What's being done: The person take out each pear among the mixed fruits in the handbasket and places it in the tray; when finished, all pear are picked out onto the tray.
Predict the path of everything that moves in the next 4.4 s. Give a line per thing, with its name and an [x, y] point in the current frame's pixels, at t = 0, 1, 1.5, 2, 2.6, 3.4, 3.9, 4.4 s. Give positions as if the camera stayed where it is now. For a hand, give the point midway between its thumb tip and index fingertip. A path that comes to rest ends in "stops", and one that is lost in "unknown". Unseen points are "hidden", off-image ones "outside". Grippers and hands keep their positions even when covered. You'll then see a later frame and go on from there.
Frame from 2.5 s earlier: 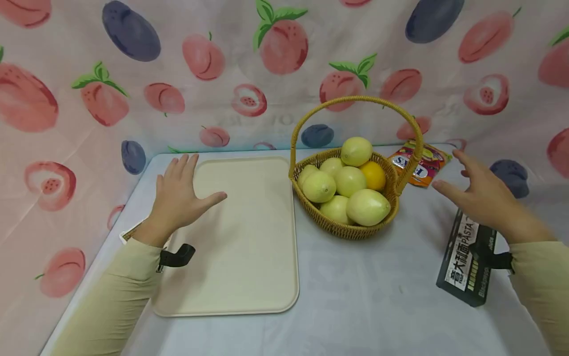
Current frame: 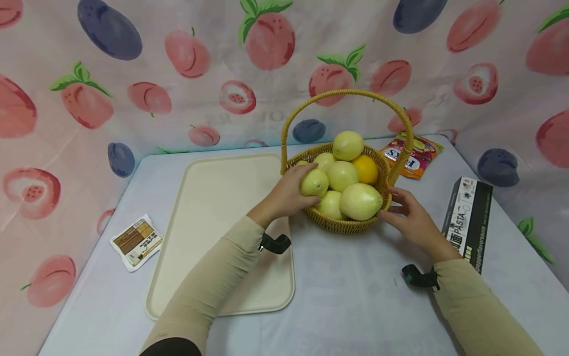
pale yellow pear: [314, 183] [313, 181] [306, 180] [298, 182] [262, 183] [217, 175] [203, 171] [194, 170]
left hand: [321, 181] [320, 178] [314, 176] [305, 177] [269, 179] [223, 171] [207, 163] [198, 161]

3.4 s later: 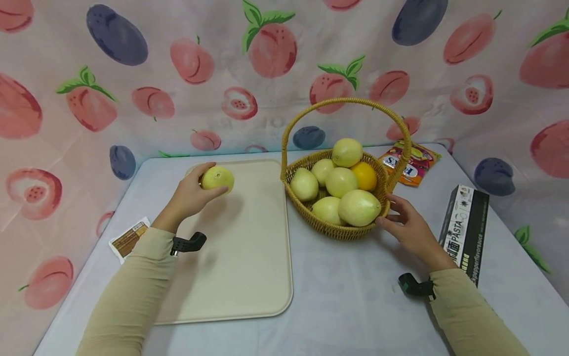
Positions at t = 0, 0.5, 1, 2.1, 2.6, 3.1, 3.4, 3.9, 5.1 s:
pale yellow pear: [218, 179] [204, 174] [195, 173] [190, 174] [190, 171] [192, 167] stops
left hand: [224, 175] [208, 167] [199, 165] [189, 166] [189, 164] [191, 161] [191, 159] [209, 156] [315, 192]

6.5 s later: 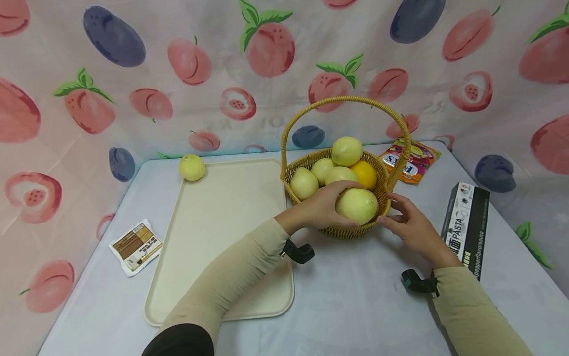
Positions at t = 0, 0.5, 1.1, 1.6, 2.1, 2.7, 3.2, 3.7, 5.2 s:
pale yellow pear: [357, 207] [325, 192] [278, 188] [253, 181] [238, 173] [231, 169] [230, 167] [230, 168] [231, 163]
left hand: [360, 204] [327, 190] [279, 188] [254, 180] [240, 172] [231, 166] [230, 165] [230, 166] [231, 161]

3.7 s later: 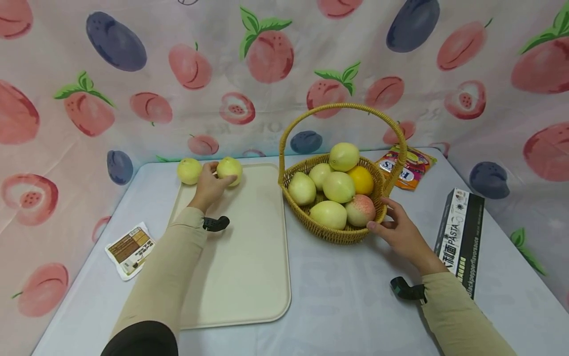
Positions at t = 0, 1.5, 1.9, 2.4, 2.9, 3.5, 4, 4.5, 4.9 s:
left hand: [229, 169] [230, 165] [228, 164] [228, 160] [253, 174] [297, 187] [323, 187] [335, 181] [341, 183]

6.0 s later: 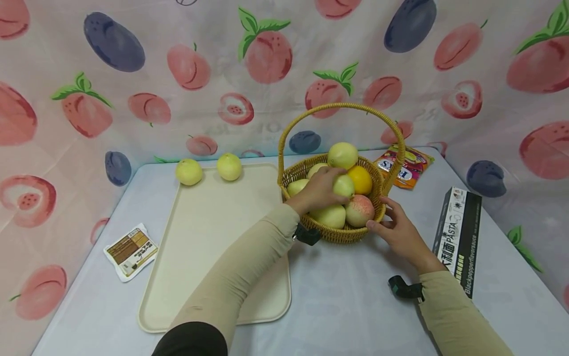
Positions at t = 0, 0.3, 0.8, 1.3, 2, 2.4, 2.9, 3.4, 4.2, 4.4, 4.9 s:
pale yellow pear: [340, 187] [341, 187] [343, 186] [348, 191] [345, 188] [330, 185] [296, 190] [257, 193] [210, 195] [205, 195] [195, 197]
left hand: [349, 185] [349, 186] [349, 183] [353, 186] [349, 184] [334, 182] [302, 186] [260, 190] [214, 190] [208, 190] [199, 191]

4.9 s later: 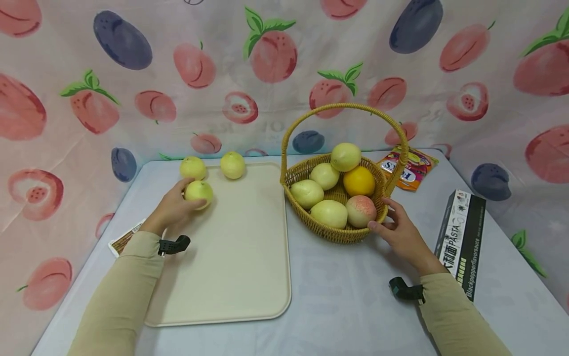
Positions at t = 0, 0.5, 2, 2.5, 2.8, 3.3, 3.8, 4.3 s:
pale yellow pear: [198, 195] [197, 191] [187, 189] stops
left hand: [202, 189] [199, 186] [187, 182] [186, 180] [186, 180] [184, 179] [200, 177] [238, 186]

